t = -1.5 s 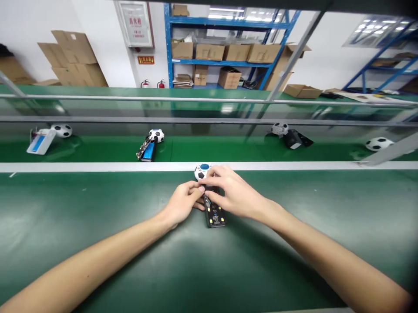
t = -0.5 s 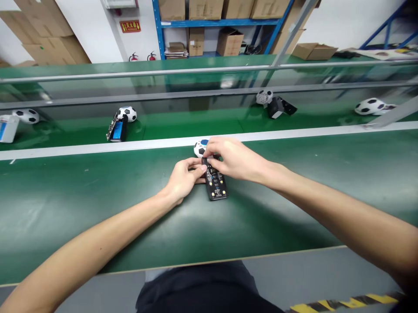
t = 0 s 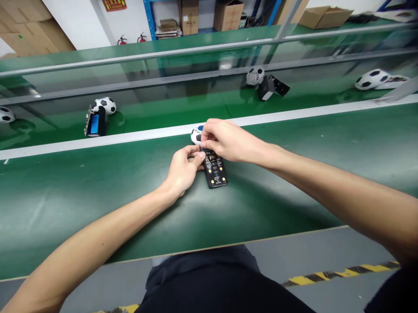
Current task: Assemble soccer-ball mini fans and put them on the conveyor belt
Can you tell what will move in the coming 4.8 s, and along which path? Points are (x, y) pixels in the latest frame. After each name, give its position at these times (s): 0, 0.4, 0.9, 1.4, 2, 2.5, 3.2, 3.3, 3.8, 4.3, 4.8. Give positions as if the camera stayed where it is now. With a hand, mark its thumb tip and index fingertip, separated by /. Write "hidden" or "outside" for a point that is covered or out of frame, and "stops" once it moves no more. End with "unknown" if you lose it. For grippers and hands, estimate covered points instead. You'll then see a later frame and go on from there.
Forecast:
soccer-ball mini fan with black handle: (210, 160) (210, 161) (210, 161) (209, 159) (209, 158) (211, 158) (213, 157) (216, 157) (210, 153) (204, 156) (204, 153)
left hand: (204, 153)/(207, 148) (210, 156)/(212, 150) (208, 157)/(206, 151) (203, 153)/(202, 136) (203, 153)/(214, 142) (206, 159)/(207, 151) (201, 161)/(203, 157) (204, 161)/(205, 157) (208, 155)/(212, 151) (201, 155)/(203, 152) (200, 154)/(202, 149)
right hand: (204, 141)/(205, 144) (204, 149)/(206, 148) (203, 150)/(205, 150) (214, 161)/(215, 158) (214, 156)/(203, 152) (217, 169)/(208, 165) (225, 152)/(212, 150) (223, 153)/(209, 152) (212, 164)/(204, 147) (215, 159)/(203, 151) (214, 157)/(205, 148)

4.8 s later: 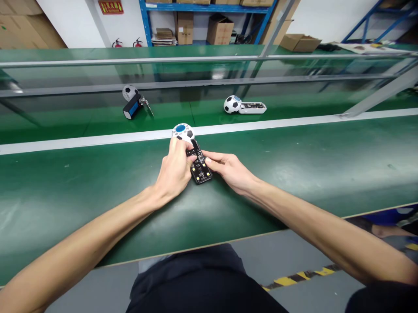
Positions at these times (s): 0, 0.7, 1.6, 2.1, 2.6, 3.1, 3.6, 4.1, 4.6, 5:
soccer-ball mini fan with black handle: (194, 156) (196, 152) (197, 154) (196, 157) (202, 159) (198, 158) (195, 159) (196, 152) (188, 99) (76, 120)
soccer-ball mini fan with white handle: (244, 106) (244, 106) (244, 106) (244, 106) (244, 106) (244, 106) (244, 106) (244, 106) (117, 108) (117, 102)
left hand: (190, 157)/(192, 152) (196, 151)/(188, 145) (200, 176)/(190, 147) (188, 150)/(192, 149) (195, 154)/(193, 153) (193, 149)/(190, 154) (188, 151)/(186, 154) (190, 145)/(186, 148) (159, 100)/(154, 99) (120, 118)/(133, 112)
right hand: (202, 160)/(195, 151) (200, 163)/(201, 131) (198, 154)/(211, 152) (194, 152)/(190, 142) (198, 152)/(197, 157) (197, 152)/(194, 157) (197, 154)/(191, 156) (200, 146)/(193, 149) (192, 102)/(189, 99) (199, 111)/(195, 109)

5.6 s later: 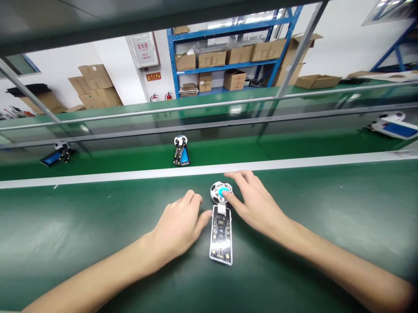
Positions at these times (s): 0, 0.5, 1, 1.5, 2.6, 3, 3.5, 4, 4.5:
soccer-ball mini fan with white handle: (221, 221) (218, 206) (219, 207) (217, 209) (218, 210) (216, 208) (213, 210) stops
left hand: (211, 213)/(206, 207) (227, 209)/(216, 195) (217, 199)/(216, 197) (216, 199)/(215, 195) (212, 202)/(214, 196) (208, 199)/(208, 196) (212, 202)/(207, 197) (212, 205)/(210, 201) (212, 203)/(215, 210)
right hand: (224, 188)/(223, 178) (214, 170)/(212, 180) (217, 194)/(212, 194) (219, 193)/(212, 194) (209, 192)/(215, 194) (204, 188)/(206, 191) (213, 194)/(207, 196) (211, 196)/(210, 200) (210, 195)/(213, 198)

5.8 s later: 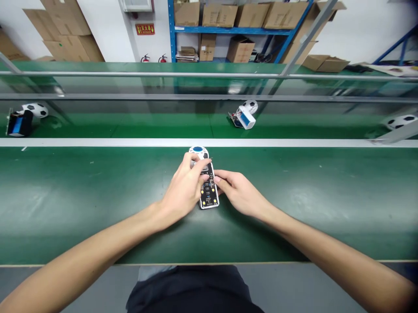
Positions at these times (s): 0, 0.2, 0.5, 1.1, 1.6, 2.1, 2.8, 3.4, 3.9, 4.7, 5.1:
left hand: (205, 174)/(213, 163) (200, 172)/(210, 162) (201, 171)/(208, 162) (201, 171)/(207, 160) (202, 180)/(199, 175) (203, 178)/(202, 174) (201, 178)/(197, 174) (203, 179)/(196, 174) (196, 171)/(199, 173) (204, 170)/(196, 170) (203, 177)/(187, 169)
right hand: (211, 177)/(202, 181) (211, 175)/(203, 181) (212, 174)/(201, 177) (208, 179)/(200, 170) (206, 189)/(197, 174) (212, 186)/(200, 169) (209, 188)/(200, 170) (210, 187)/(201, 168) (209, 185)/(198, 170) (203, 188)/(202, 159) (206, 183)/(207, 154)

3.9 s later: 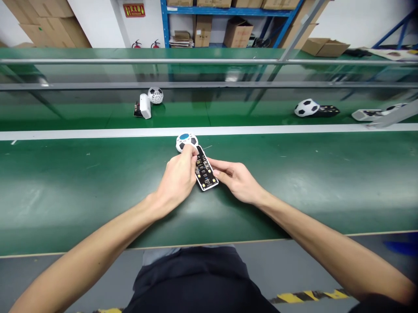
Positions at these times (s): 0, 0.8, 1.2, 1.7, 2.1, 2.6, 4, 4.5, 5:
soccer-ball mini fan with white handle: (199, 162) (204, 163) (209, 159) (203, 151) (208, 165) (219, 159) (222, 165) (182, 122) (140, 103)
soccer-ball mini fan with black handle: (316, 109) (316, 109) (316, 109) (316, 109) (316, 109) (316, 109) (316, 109) (316, 109) (193, 108)
left hand: (196, 158)/(199, 160) (204, 157)/(196, 158) (203, 164)/(187, 157) (210, 174)/(198, 159) (197, 155)/(202, 167) (211, 170)/(202, 150) (195, 156)/(188, 158) (172, 115)/(167, 116) (148, 122)/(137, 109)
right hand: (209, 171)/(198, 158) (204, 175)/(201, 148) (206, 170)/(206, 141) (201, 170)/(205, 163) (207, 168)/(213, 169) (204, 155)/(203, 148) (204, 158)/(197, 165) (176, 115)/(173, 110) (202, 117)/(199, 109)

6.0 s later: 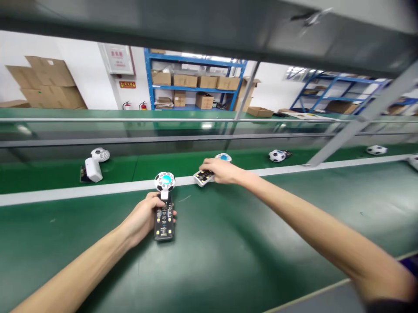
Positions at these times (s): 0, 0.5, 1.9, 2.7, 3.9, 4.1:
soccer-ball mini fan with black handle: (165, 206) (180, 214) (185, 224) (183, 223) (180, 216) (178, 213)
soccer-ball mini fan with white handle: (212, 170) (238, 229) stops
left hand: (168, 202)/(167, 195) (182, 213)/(178, 206) (180, 217)/(184, 214) (178, 215)/(180, 215) (173, 219)/(178, 213) (181, 220)/(177, 209)
right hand: (216, 176)/(202, 175) (193, 199)/(186, 172) (178, 208)/(181, 213) (177, 205)/(179, 210) (186, 232)/(182, 234) (184, 226)/(180, 229)

